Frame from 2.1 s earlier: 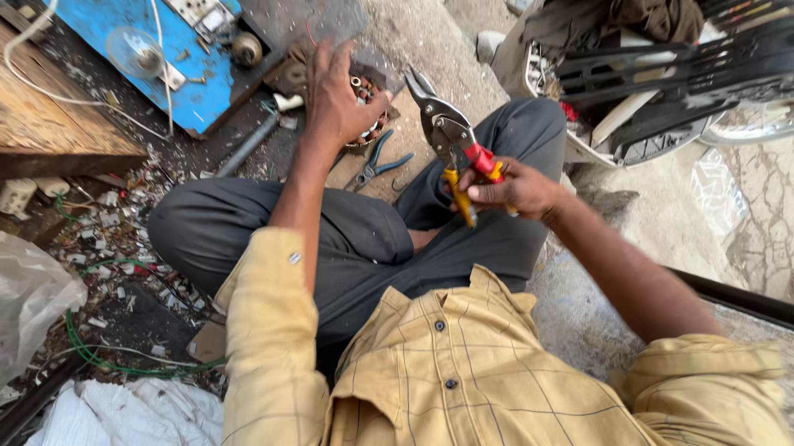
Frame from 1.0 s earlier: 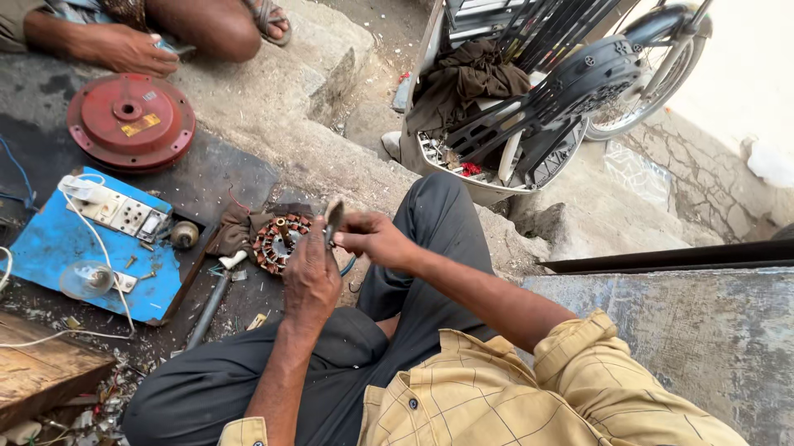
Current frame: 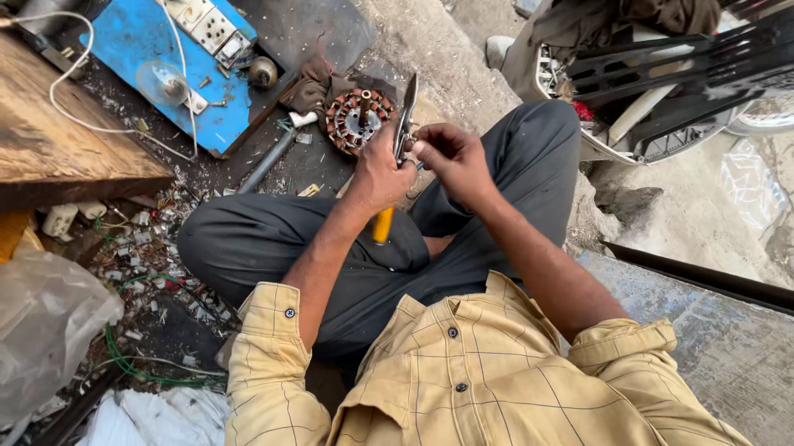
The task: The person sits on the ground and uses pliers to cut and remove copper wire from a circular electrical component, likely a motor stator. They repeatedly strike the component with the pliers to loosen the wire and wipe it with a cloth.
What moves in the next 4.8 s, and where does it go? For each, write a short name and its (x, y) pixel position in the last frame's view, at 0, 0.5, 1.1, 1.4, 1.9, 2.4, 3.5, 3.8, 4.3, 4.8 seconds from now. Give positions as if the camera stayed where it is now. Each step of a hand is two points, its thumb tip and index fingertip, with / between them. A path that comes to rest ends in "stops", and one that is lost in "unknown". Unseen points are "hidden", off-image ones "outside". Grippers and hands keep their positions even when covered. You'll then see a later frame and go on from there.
metal snips with red and yellow handles: (401, 146) (423, 131) (439, 130) (386, 144) (367, 105) (372, 107) (382, 103) (391, 102) (375, 110) (378, 121)
blue-handled needle-nose pliers: (407, 172) (407, 172) (407, 172) (407, 172) (412, 163) (435, 125) (420, 122) (430, 128) (419, 135) (411, 139)
left hand: (407, 156)/(404, 120) (412, 161)/(408, 114) (425, 152)/(422, 115) (397, 132)/(391, 97) (379, 119)/(364, 85) (375, 121)/(362, 85) (384, 123)/(372, 90) (386, 120)/(379, 90) (382, 116)/(371, 89) (389, 129)/(376, 99)
right hand: (421, 141)/(421, 138) (426, 132)/(420, 144) (437, 135)/(434, 143) (421, 139)/(412, 141) (418, 157)/(432, 159) (455, 159)/(446, 155) (445, 147)/(452, 125) (437, 152)/(454, 128) (425, 160)/(437, 138) (415, 168)/(428, 152)

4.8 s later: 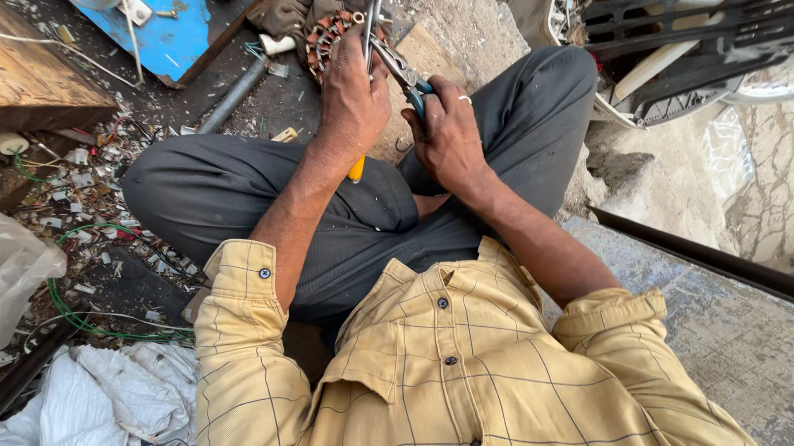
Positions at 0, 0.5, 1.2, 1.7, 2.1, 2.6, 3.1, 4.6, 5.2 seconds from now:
metal snips with red and yellow handles: (367, 56) (388, 56) (366, 74) (368, 81) (382, 72) (478, 63) (490, 122) (428, 51) (417, 3)
round copper-wound motor stator with shaft: (341, 47) (341, 47) (341, 47) (341, 47) (341, 47) (355, 54) (357, 58) (383, 48) (381, 56)
blue-handled needle-nose pliers: (411, 82) (411, 110) (425, 89) (413, 146) (413, 122) stops
brown cloth rag: (285, 16) (285, 16) (285, 16) (285, 16) (285, 16) (285, 16) (285, 16) (357, 55) (349, 53)
left hand: (379, 66)/(367, 26) (381, 76)/(366, 28) (376, 70)/(371, 46) (384, 64)/(389, 30) (385, 53)/(401, 29) (374, 59)/outside (382, 24)/outside (349, 43)/(346, 37) (352, 42)/(341, 29)
right hand: (407, 116)/(423, 98) (402, 140)/(418, 141) (432, 124)/(438, 106) (426, 155)/(422, 133) (376, 134)/(369, 134) (477, 114)/(472, 110) (504, 165)/(510, 161) (408, 74)/(418, 52) (439, 30)/(401, 35)

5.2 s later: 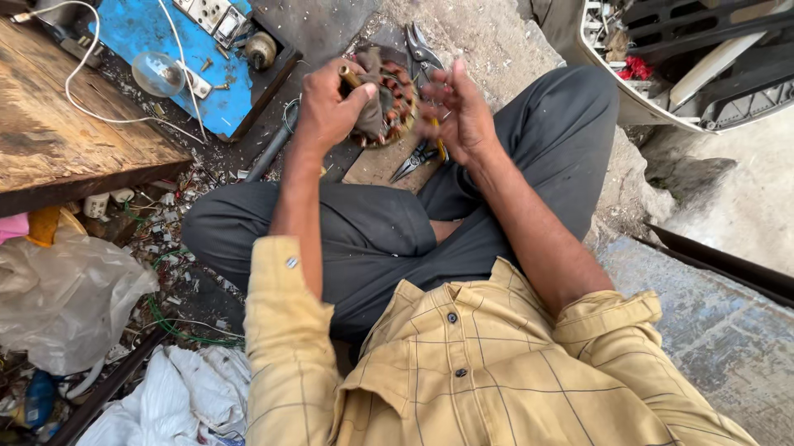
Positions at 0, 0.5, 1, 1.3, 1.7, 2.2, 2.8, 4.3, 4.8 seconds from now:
round copper-wound motor stator with shaft: (385, 102) (430, 125) (457, 98) (452, 89) (455, 70) (453, 92) (454, 82) outside (458, 41)
brown cloth rag: (367, 97) (400, 83) (419, 106) (424, 105) (401, 106) (332, 93) (388, 97) (376, 84) (377, 86)
left hand: (373, 84)/(364, 74) (409, 122)/(385, 80) (462, 161)/(439, 92) (451, 141)/(427, 99) (421, 99)/(412, 63) (303, 58)/(313, 50) (424, 125)/(412, 84) (402, 117)/(410, 96) (381, 109)/(371, 109)
right hand: (453, 63)/(424, 69) (456, 75)/(412, 78) (483, 60)/(435, 61) (478, 62)/(432, 52) (438, 93)/(476, 24) (493, 65)/(465, 31) (465, 75)/(465, 33) (354, 16)/outside outside/(470, 10)

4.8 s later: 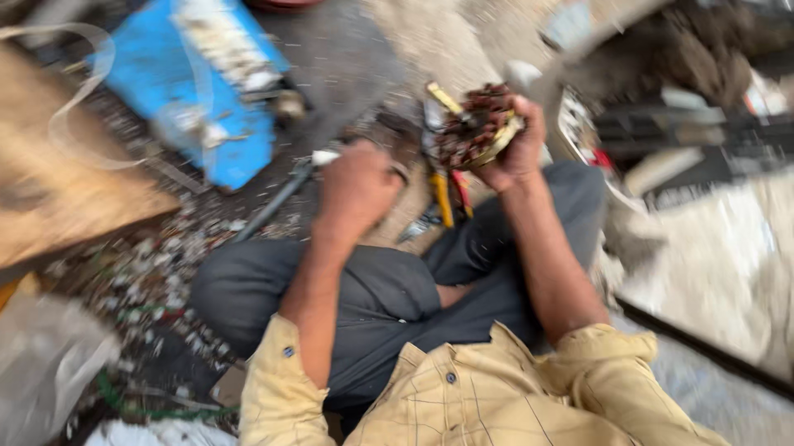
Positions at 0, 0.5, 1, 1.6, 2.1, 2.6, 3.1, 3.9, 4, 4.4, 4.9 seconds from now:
round copper-wound motor stator with shaft: (479, 126) (447, 171) (454, 162) (479, 144) (461, 152) (441, 170) (437, 176) (414, 183) (419, 181) (430, 173) (430, 138)
brown cloth rag: (391, 151) (418, 152) (414, 144) (391, 146) (406, 138) (412, 165) (405, 185) (372, 166) (366, 169) (340, 151) (400, 161)
left hand: (391, 173)/(380, 170) (430, 170)/(414, 133) (415, 158)/(414, 122) (377, 153)/(377, 125) (440, 168)/(438, 139) (429, 195)/(429, 145) (427, 198)/(426, 153) (358, 106)/(359, 107) (336, 101)/(340, 102) (275, 100)/(289, 97) (422, 155)/(423, 146)
right hand: (511, 93)/(484, 98) (480, 140)/(436, 134) (497, 131)/(435, 119) (536, 119)/(476, 101) (497, 123)/(453, 124) (491, 136)/(416, 156) (481, 132)/(415, 154) (459, 153)/(397, 154) (467, 154)/(394, 154) (475, 146)/(400, 143) (470, 129)/(433, 120)

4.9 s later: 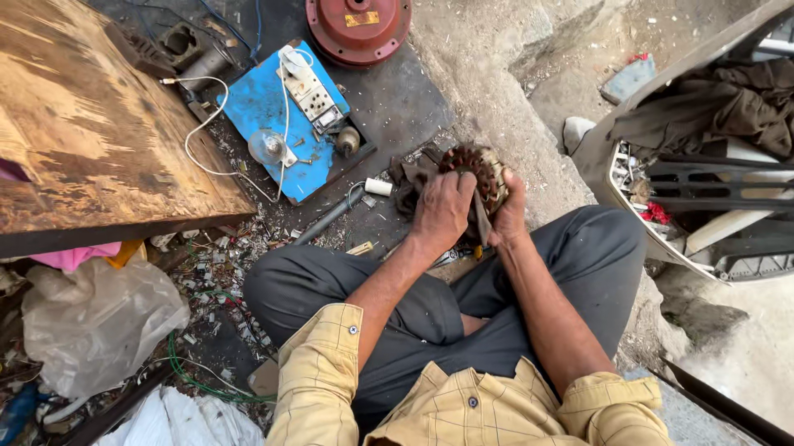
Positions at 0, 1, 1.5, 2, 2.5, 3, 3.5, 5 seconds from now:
metal snips with red and yellow handles: (478, 250) (478, 250) (478, 250) (478, 250) (478, 250) (478, 250) (478, 250) (498, 233)
round copper-wound motor stator with shaft: (473, 177) (478, 183) (485, 178) (475, 185) (468, 187) (479, 186) (461, 196) (418, 171)
brown cloth rag: (437, 192) (429, 178) (451, 175) (411, 204) (376, 207) stops
left hand: (463, 192)/(464, 184) (469, 196)/(474, 182) (467, 194)/(468, 173) (410, 203)/(397, 175) (477, 228)/(463, 157) (477, 235)/(469, 143) (467, 195)/(455, 155) (425, 147)/(408, 121)
right hand: (510, 171)/(477, 162) (516, 178)/(476, 160) (515, 172)/(483, 160) (504, 181)/(468, 163) (517, 176)/(490, 169) (483, 187)/(490, 179) (455, 222)/(465, 184) (530, 282)/(536, 275)

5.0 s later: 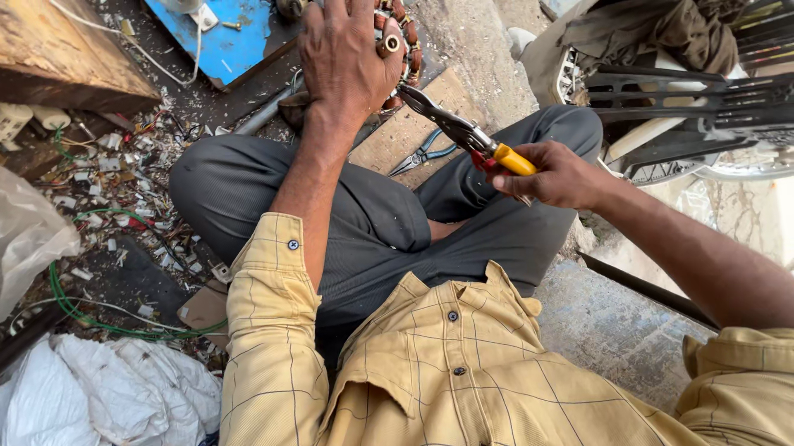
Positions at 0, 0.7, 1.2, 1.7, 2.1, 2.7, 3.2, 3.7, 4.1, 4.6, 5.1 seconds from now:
metal snips with red and yellow handles: (465, 134) (511, 174) (503, 177) (501, 169) (490, 152) (513, 137) (500, 133) (555, 155) (533, 151) (496, 155) (492, 163)
round copper-wound motor stator with shaft: (378, 56) (477, 100) (468, 105) (466, 100) (432, 89) (467, 62) (444, 66) (429, 70) (400, 63) (396, 81) (431, 89)
left hand: (388, 24)/outside (474, 86)/(473, 25) (464, 106)/(465, 59) (467, 98)/(463, 55) (447, 77)/(435, 41) (471, 56)/outside (474, 42)/outside (443, 42)/(429, 24) (389, 31)/(384, 5) (402, 57)/(391, 27) (430, 71)/(432, 33)
right hand: (495, 184)/(495, 180) (507, 201)/(521, 189) (502, 205)/(514, 196) (495, 195)/(512, 191) (493, 176)/(523, 163) (517, 178)/(539, 157) (505, 159)/(528, 150) (527, 158)/(540, 136) (543, 177)/(573, 164) (526, 206)/(533, 206) (507, 205)/(508, 194)

